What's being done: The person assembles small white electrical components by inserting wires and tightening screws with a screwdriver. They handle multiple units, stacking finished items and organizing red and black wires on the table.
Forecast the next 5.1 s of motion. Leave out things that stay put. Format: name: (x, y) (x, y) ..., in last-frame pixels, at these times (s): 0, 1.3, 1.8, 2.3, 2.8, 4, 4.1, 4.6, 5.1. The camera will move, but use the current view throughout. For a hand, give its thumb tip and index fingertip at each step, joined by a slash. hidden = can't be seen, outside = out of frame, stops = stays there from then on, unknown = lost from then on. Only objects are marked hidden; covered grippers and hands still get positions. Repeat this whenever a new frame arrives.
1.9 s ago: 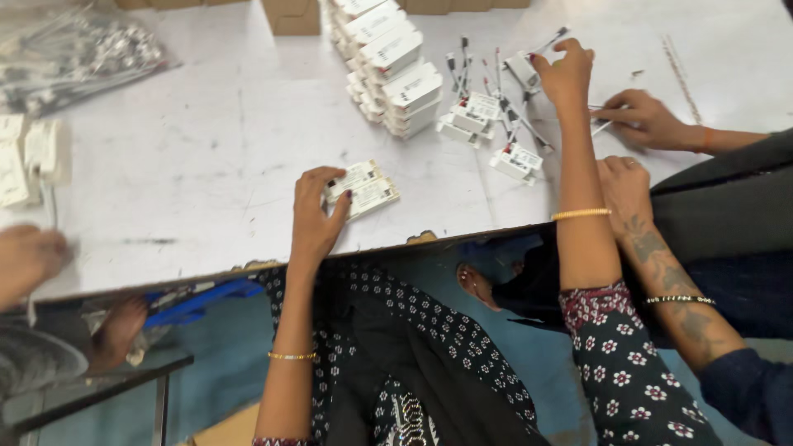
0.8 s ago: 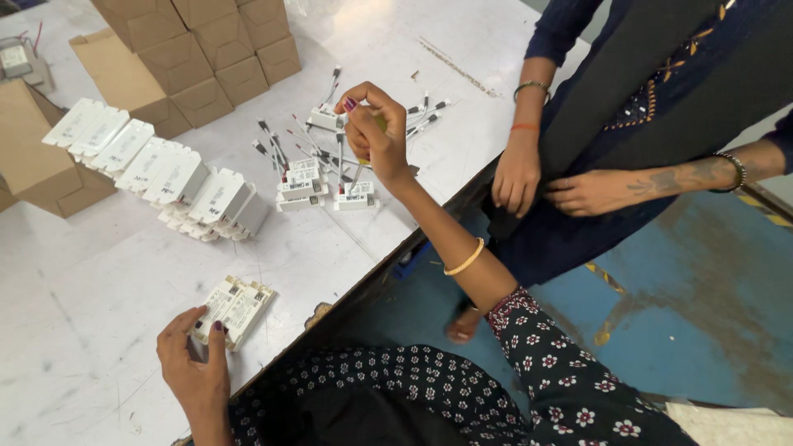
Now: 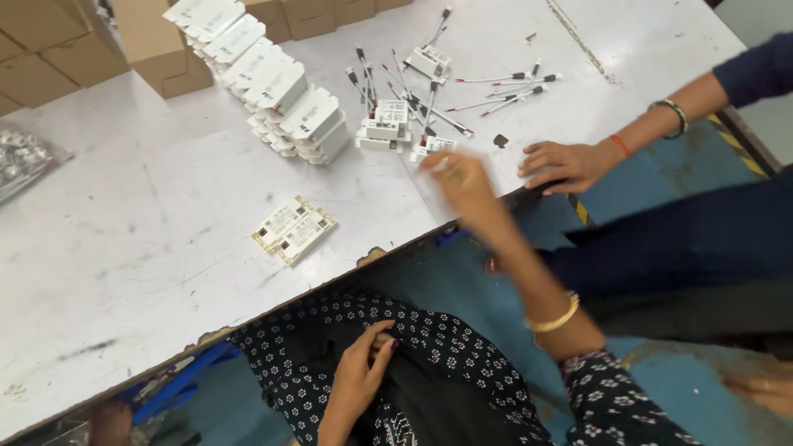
yellow-handled screwdriver: hidden (541, 99) (550, 95) (567, 59) (589, 13) (533, 38) (494, 66) (421, 206) (454, 235)
white wire with black connector: hidden hidden hidden hidden (551, 35) (497, 17) (474, 60) (396, 209) (428, 236)
white wire with black connector: hidden hidden hidden hidden (553, 20) (453, 2) (422, 29) (291, 143) (189, 231)
left hand: (390, 345)/(390, 325) (366, 327)/(364, 309) (374, 323)/(369, 306) (300, 312)/(301, 294) (206, 287)/(208, 275) (210, 280)/(214, 270) (242, 258)/(241, 245) (288, 240)/(288, 227) (216, 206)/(194, 203)
right hand: (426, 165)/(418, 167) (465, 102)/(462, 98) (472, 111)/(478, 105) (486, 27)/(499, 20) (518, 34)/(519, 29) (484, 9)/(479, 12) (446, 63)/(444, 67) (390, 157)/(388, 161) (444, 180)/(441, 181)

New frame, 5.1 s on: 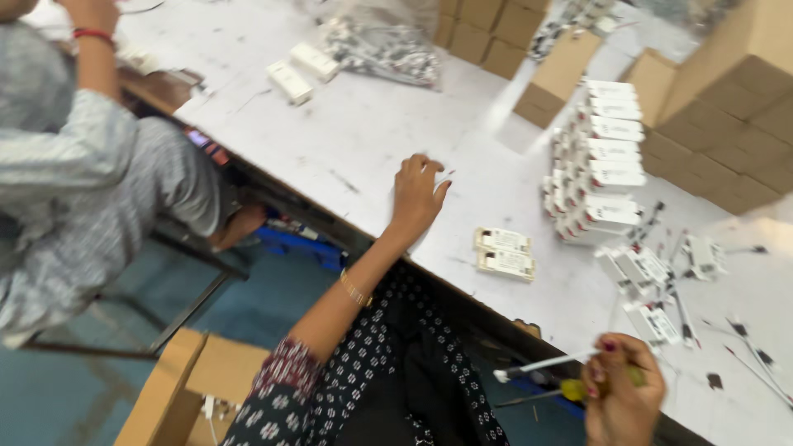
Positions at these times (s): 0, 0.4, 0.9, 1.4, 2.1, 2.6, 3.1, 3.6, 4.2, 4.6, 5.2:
yellow-handled screwdriver: (570, 389) (499, 360) (497, 368) (494, 363) (501, 367) (482, 364) (505, 343) (511, 342) (517, 338) (532, 313) (530, 305)
white LED driver module: (506, 264) (506, 264) (506, 264) (506, 264) (506, 264) (506, 264) (506, 264) (506, 264) (506, 264) (506, 264) (498, 278)
white wire with black connector: (548, 363) (497, 310) (486, 319) (484, 313) (481, 316) (479, 315) (464, 301) (473, 305) (466, 318) (439, 289) (442, 274)
left hand: (448, 184)/(442, 170) (494, 316)/(500, 319) (476, 318)/(482, 324) (472, 315)/(478, 313) (477, 321)/(479, 315) (474, 318)/(477, 312) (465, 305)/(467, 304) (469, 306)/(473, 307) (466, 319)/(467, 322) (459, 296)/(458, 299) (463, 276)/(462, 272)
right hand: (613, 346)/(608, 343) (508, 314)/(505, 312) (502, 320)/(495, 316) (503, 311)/(489, 308) (501, 317)/(495, 315) (496, 314)/(491, 314) (482, 314)/(483, 310) (492, 313)/(488, 311) (482, 321)/(485, 315) (502, 287)/(503, 281) (500, 301)/(500, 271)

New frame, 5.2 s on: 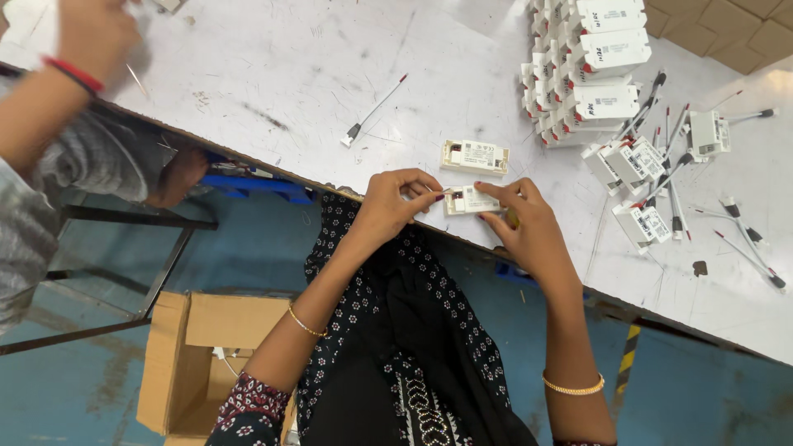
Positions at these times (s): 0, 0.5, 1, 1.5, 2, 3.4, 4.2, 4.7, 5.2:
yellow-handled screwdriver: (512, 218) (513, 232) (514, 236) (565, 212) (534, 196) (538, 194) (535, 202) (535, 199) (530, 199)
white wire with black connector: (415, 198) (421, 218) (395, 232) (401, 231) (405, 232) (416, 233) (421, 235) (423, 236) (427, 240)
left hand: (438, 197)/(436, 192) (446, 218)/(442, 210) (446, 218)/(441, 214) (450, 218)/(446, 213) (456, 220)/(451, 216) (469, 217)/(460, 213) (470, 216)/(462, 212) (472, 216)/(465, 212) (476, 222)/(469, 213)
right hand: (480, 218)/(477, 186) (481, 234)/(478, 200) (482, 235)/(481, 202) (693, 176)/(675, 158) (632, 143)/(613, 136) (619, 133)/(603, 129) (619, 158)/(616, 151) (619, 152)/(620, 143) (610, 149)/(614, 146)

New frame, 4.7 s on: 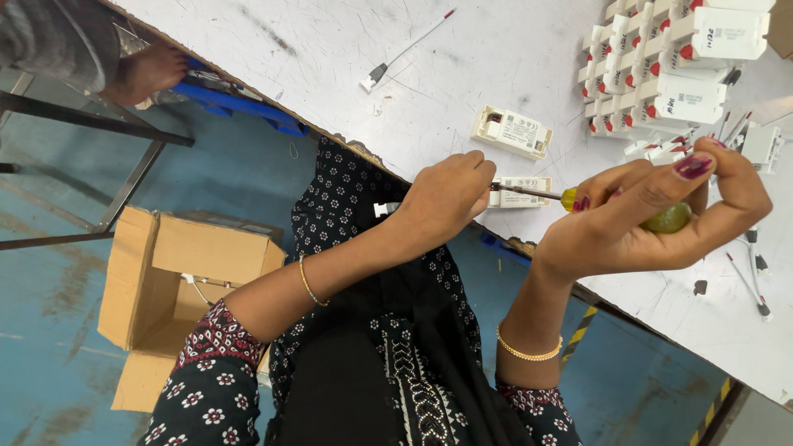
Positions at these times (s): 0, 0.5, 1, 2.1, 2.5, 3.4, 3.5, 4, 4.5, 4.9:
yellow-handled screwdriver: (575, 199) (568, 197) (582, 201) (574, 208) (572, 210) (585, 209) (591, 211) (581, 210) (586, 206) (590, 201)
white wire with black connector: (426, 202) (429, 207) (432, 211) (437, 212) (436, 211) (436, 182) (438, 180) (439, 185) (448, 200) (451, 199)
left hand: (483, 190)/(476, 184) (486, 197)/(481, 187) (476, 201)/(483, 190) (487, 199)/(488, 186) (490, 200)/(489, 186) (482, 196)/(495, 185) (483, 194)/(494, 186) (484, 195)/(494, 189) (495, 191)/(497, 183) (498, 192)/(500, 183)
right hand: (697, 170)/(695, 157) (687, 164)/(687, 158) (708, 179)/(714, 169) (699, 183)/(708, 175) (689, 187)/(697, 178) (714, 193)/(710, 184) (723, 197)/(718, 184) (689, 199)/(690, 185) (700, 196)/(697, 185) (709, 182)/(709, 179)

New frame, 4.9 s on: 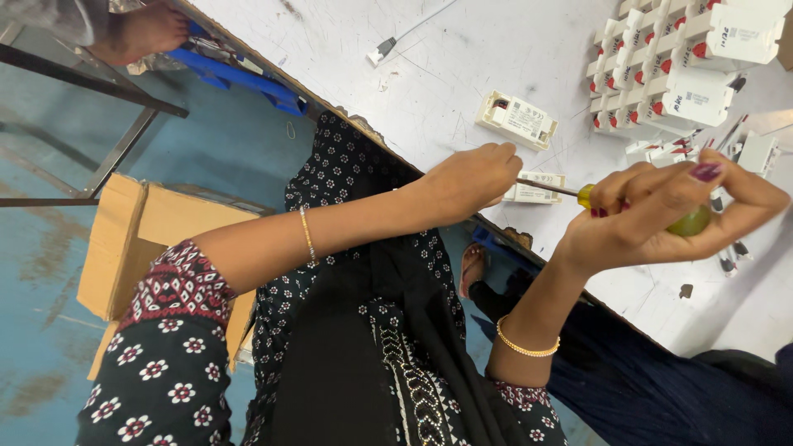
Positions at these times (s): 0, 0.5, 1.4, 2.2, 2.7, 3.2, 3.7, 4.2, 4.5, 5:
yellow-handled screwdriver: (589, 196) (620, 205) (599, 199) (600, 197) (608, 196) (601, 202) (602, 201) (603, 201) (606, 195) (628, 217)
left hand: (496, 185)/(499, 176) (502, 186)/(506, 176) (503, 185)/(492, 178) (509, 181)/(487, 188) (503, 184)/(490, 183) (503, 186)/(492, 181) (501, 185)/(504, 173) (503, 184)/(509, 179) (506, 183)/(511, 177) (505, 179)/(502, 169)
right hand: (709, 183)/(708, 181) (774, 202)/(758, 187) (729, 180)/(715, 179) (725, 179)/(716, 183) (737, 184)/(722, 186) (722, 186)/(710, 187) (722, 184)/(712, 185) (726, 184)/(714, 186) (731, 172)/(713, 179) (765, 208)/(749, 207)

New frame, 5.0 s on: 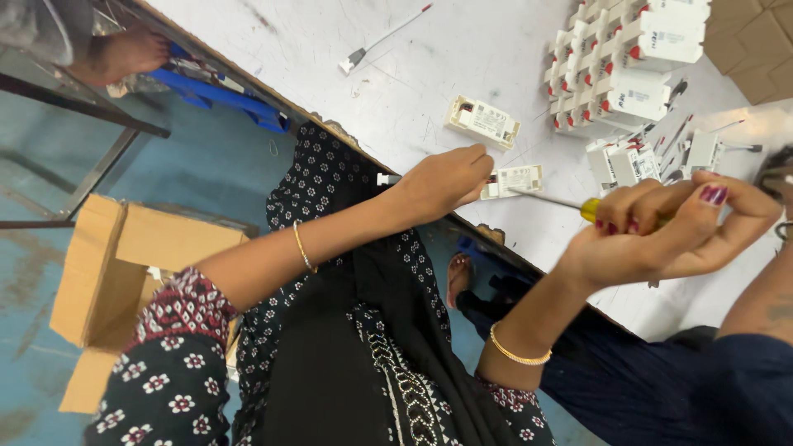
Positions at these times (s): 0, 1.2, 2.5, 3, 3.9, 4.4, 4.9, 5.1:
yellow-handled screwdriver: (591, 209) (484, 266) (506, 198) (574, 209) (517, 196) stops
white LED driver module: (511, 182) (511, 182) (472, 178) (482, 185) stops
white wire with black connector: (430, 181) (437, 222) (403, 171) (404, 172) (407, 184) (409, 183) (409, 177) (410, 176)
left hand: (481, 184)/(477, 174) (442, 221)/(447, 219) (427, 173)/(427, 167) (437, 175)/(436, 171) (442, 188)/(437, 180) (442, 187)/(441, 179) stops
right hand: (708, 192)/(695, 192) (460, 227)/(467, 225) (478, 184)/(504, 153) (720, 223)/(645, 239) (586, 193)/(567, 236) (590, 191)/(581, 235) (591, 187)/(578, 231) (597, 189)/(580, 226)

